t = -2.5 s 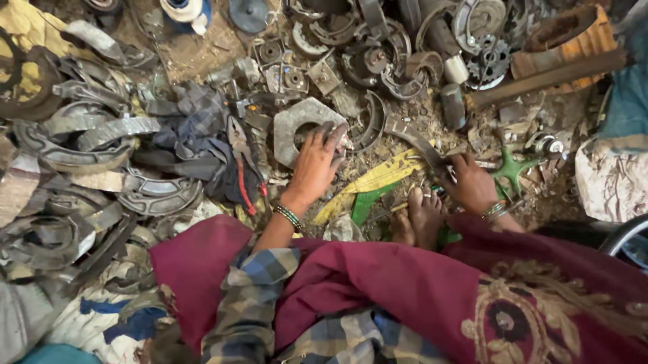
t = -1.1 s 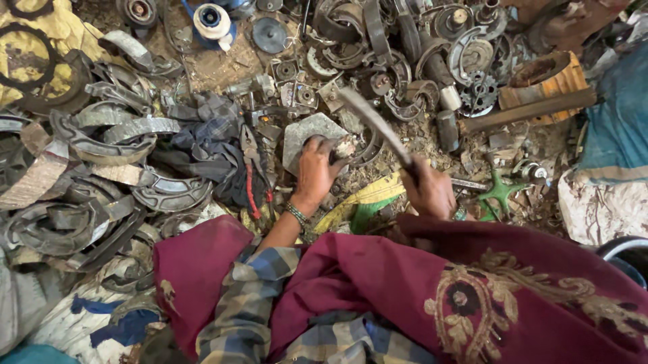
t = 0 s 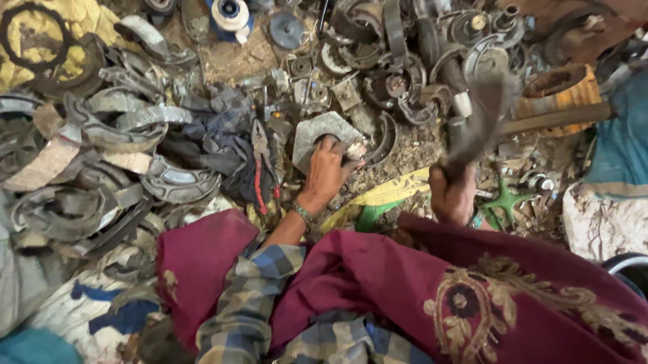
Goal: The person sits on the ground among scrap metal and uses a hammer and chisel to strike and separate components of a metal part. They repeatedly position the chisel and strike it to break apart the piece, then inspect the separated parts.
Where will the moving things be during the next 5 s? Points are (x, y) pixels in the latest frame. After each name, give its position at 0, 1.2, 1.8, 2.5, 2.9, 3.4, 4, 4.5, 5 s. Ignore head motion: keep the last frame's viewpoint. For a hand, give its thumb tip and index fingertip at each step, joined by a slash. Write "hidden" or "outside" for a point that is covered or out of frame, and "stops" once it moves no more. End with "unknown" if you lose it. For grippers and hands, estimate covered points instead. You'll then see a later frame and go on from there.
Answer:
curved flat metal blade: (474, 129) (365, 145) (439, 115) outside outside (545, 34) outside (570, 20) (526, 27)
small cylindrical metal part with red and white plastic: (352, 151) (346, 152) (372, 166) (463, 80) (404, 112) (378, 119) (348, 122) (351, 124) (354, 124)
left hand: (359, 165)/(345, 148) (353, 165)/(333, 151) (378, 181)/(361, 158) (474, 106)/(445, 72) (403, 134)/(386, 109) (380, 138)/(373, 108) (350, 140)/(337, 115) (351, 145)/(338, 123) (358, 144)/(339, 123)
right hand: (433, 170)/(445, 160) (398, 184)/(406, 176) (449, 178)/(456, 175) outside (561, 90)/(568, 87) (510, 108)/(522, 103) (546, 103)/(574, 94) (499, 108)/(531, 87) (508, 97)/(541, 86)

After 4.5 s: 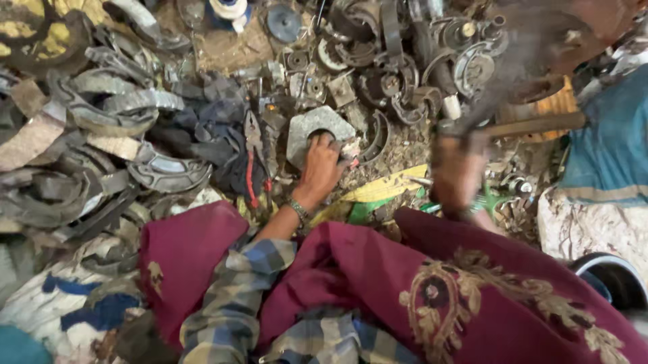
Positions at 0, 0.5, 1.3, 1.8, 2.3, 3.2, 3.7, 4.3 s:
curved flat metal blade: (488, 96) (464, 95) (417, 152) (435, 173) (416, 176) (416, 179) stops
small cylindrical metal part with red and white plastic: (348, 150) (351, 150) (359, 146) (343, 144) (330, 147) (325, 157) (318, 143) (324, 144)
left hand: (348, 164)/(339, 148) (352, 163)/(340, 148) (354, 153)/(354, 134) (329, 139)/(345, 134) (321, 137)/(331, 146) (309, 133)/(340, 144) (332, 141)/(317, 114) (332, 148)/(321, 129)
right hand: (447, 146)/(467, 133) (453, 138)/(472, 133) (415, 197)/(423, 188) (433, 210)/(440, 206) (417, 217)/(426, 211) (407, 212)/(424, 201) (409, 219)/(415, 208) (415, 223)/(413, 215)

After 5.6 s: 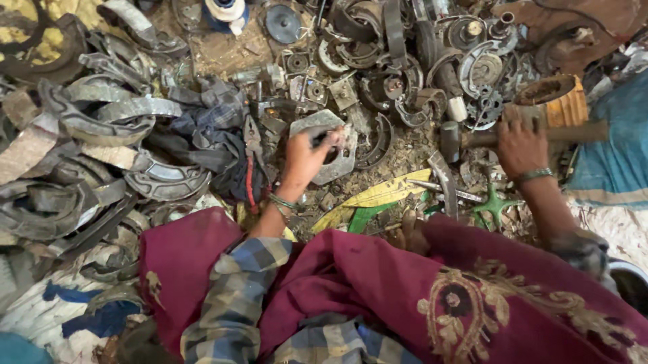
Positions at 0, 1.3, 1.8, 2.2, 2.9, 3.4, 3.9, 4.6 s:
wooden-handled sledge hammer: (516, 136) (398, 150) (391, 152) (442, 157) (384, 196) (379, 206) (374, 208) (411, 189)
small cylindrical metal part with red and white plastic: (335, 139) (340, 151) (346, 150) (338, 143) (342, 158) (332, 167) (318, 165) (324, 161)
left hand: (337, 136)/(334, 129) (339, 163)/(332, 156) (339, 160)/(332, 161) (338, 162)/(332, 129) (351, 175)/(347, 145) (340, 181)/(337, 147) (328, 178)/(315, 146) (331, 175)/(320, 146)
right hand: (495, 138)/(502, 123) (402, 183)/(401, 178) (392, 178)/(396, 170) (433, 192)/(428, 182) (392, 221)/(395, 216) (384, 228)/(389, 227) (378, 229)/(384, 227) (396, 211)/(397, 199)

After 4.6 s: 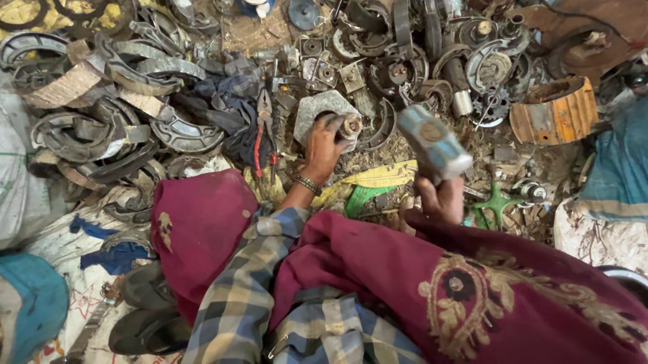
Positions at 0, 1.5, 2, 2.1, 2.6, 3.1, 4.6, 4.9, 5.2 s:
wooden-handled sledge hammer: (433, 162) (397, 142) (433, 158) (425, 161) (421, 166) (394, 149) (492, 146) (413, 133) (482, 139)
small cylindrical metal part with red and white plastic: (349, 126) (355, 131) (352, 136) (353, 133) (336, 135) (343, 128) (346, 129) stops
left hand: (355, 141)/(347, 111) (357, 144)/(352, 121) (357, 146)/(351, 119) (354, 145)/(346, 116) (342, 141)/(339, 118) (331, 136)/(343, 114) (345, 139)/(351, 115) (342, 134)/(347, 120) (347, 137)/(351, 115)
right hand: (417, 177)/(419, 168) (397, 159)/(402, 155) (428, 177)/(423, 166) (422, 182)/(421, 170) (420, 185)/(420, 176) (397, 167)/(401, 162) (442, 193)/(424, 177) (414, 162)/(409, 158) (464, 170)/(451, 153)

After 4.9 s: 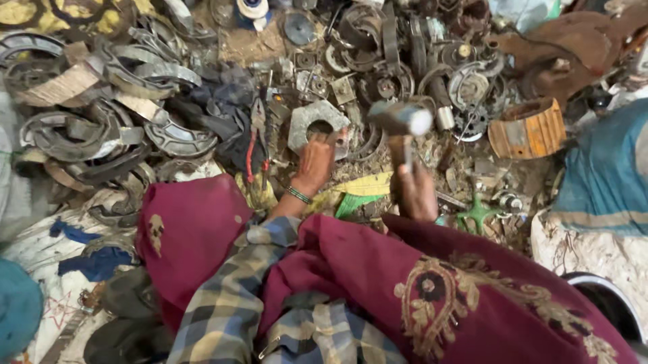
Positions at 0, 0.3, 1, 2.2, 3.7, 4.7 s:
wooden-handled sledge hammer: (402, 145) (468, 151) (402, 159) (511, 129) (447, 179) (447, 179)
small cylindrical metal part with red and white plastic: (337, 138) (341, 138) (336, 141) (341, 137) (367, 160) (371, 157)
left hand: (334, 144)/(339, 130) (339, 147)/(343, 126) (338, 150)/(337, 139) (336, 147)/(335, 143) (357, 153)/(363, 149) (372, 155)/(378, 142)
right hand: (403, 171)/(398, 168) (451, 178)/(439, 163) (396, 177)/(395, 173) (467, 152)/(453, 148) (367, 179)/(380, 144) (369, 181)/(390, 139)

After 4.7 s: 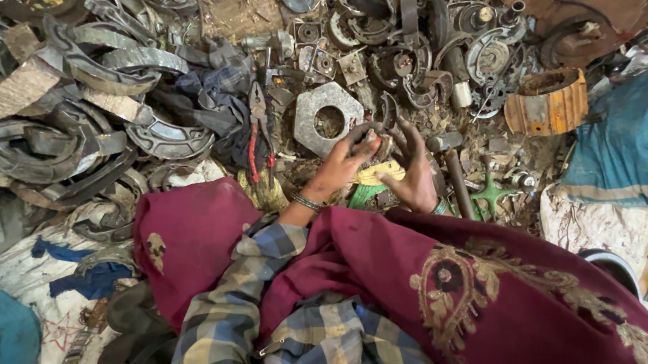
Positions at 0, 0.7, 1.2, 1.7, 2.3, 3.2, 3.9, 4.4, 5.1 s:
small cylindrical metal part with red and white plastic: (377, 147) (379, 158) (384, 162) (384, 162) (382, 162) (388, 162) (386, 164) (382, 165) (373, 170)
left hand: (377, 144)/(382, 128) (384, 155)/(373, 136) (385, 156)/(374, 142) (388, 157)/(372, 147) (384, 148)/(373, 148) (393, 153)/(378, 142) (387, 151)/(371, 147) (383, 145)/(378, 150) (384, 134)/(387, 142)
right hand: (376, 174)/(399, 130) (383, 174)/(384, 141) (390, 179)/(385, 148) (394, 179)/(384, 151) (376, 178)/(388, 152) (382, 183)/(404, 151) (378, 188)/(394, 152) (388, 187)/(391, 153) (409, 159)/(391, 169)

